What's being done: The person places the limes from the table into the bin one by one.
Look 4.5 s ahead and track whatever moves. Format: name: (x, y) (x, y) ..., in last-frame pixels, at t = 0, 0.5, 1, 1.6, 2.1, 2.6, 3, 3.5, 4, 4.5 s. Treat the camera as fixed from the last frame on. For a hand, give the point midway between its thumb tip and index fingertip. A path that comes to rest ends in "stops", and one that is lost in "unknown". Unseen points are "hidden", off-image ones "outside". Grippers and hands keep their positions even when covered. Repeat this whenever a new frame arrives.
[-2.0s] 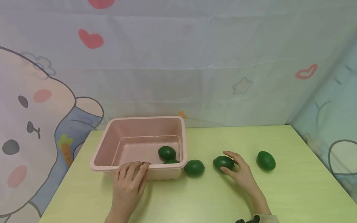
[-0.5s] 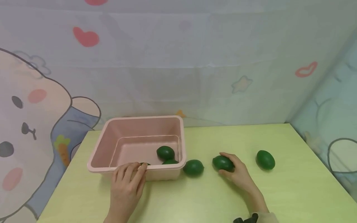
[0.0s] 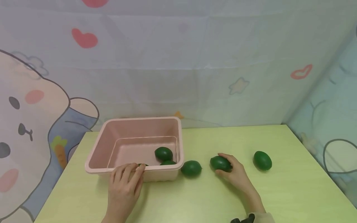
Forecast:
green lime: (221, 164) (221, 163) (223, 161) (222, 157) (219, 154) (218, 148) (215, 145) (209, 141) (205, 133) (201, 126)
right hand: (213, 159) (214, 158) (215, 156) (215, 153) (212, 150) (211, 145) (208, 142) (202, 138) (198, 131) (195, 126)

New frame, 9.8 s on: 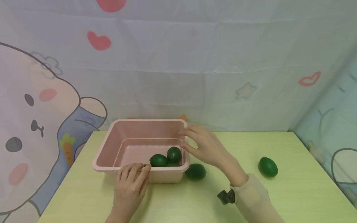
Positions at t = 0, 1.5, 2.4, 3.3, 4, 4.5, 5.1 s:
right hand: (179, 138) (190, 152) (191, 160) (191, 165) stops

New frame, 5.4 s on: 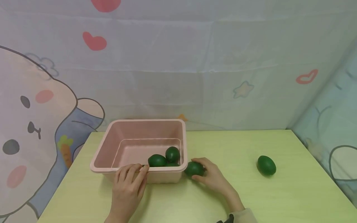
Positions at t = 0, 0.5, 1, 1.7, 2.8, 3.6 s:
green lime: (194, 170) (196, 165) (199, 158) (200, 149) (196, 137) (184, 132)
right hand: (190, 165) (191, 161) (194, 155) (195, 146) (191, 135) (181, 131)

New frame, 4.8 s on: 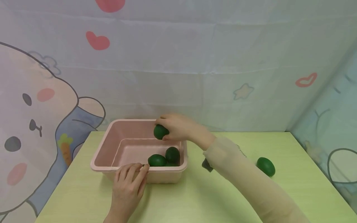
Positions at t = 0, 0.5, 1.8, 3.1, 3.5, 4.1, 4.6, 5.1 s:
green lime: (161, 131) (159, 133) (152, 150) stops
right hand: (159, 131) (158, 133) (162, 132) (182, 134) (190, 136) (204, 139) (219, 141) (233, 144)

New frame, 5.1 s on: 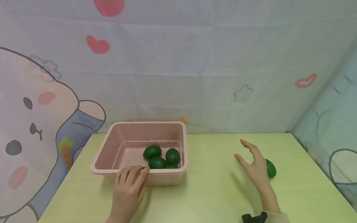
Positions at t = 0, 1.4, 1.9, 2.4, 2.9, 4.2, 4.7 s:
green lime: (270, 168) (270, 168) (270, 168) (266, 167) (266, 168) (257, 156) (254, 149)
right hand: (233, 145) (256, 155) (258, 158) (257, 160) (257, 160) (247, 149) (244, 143)

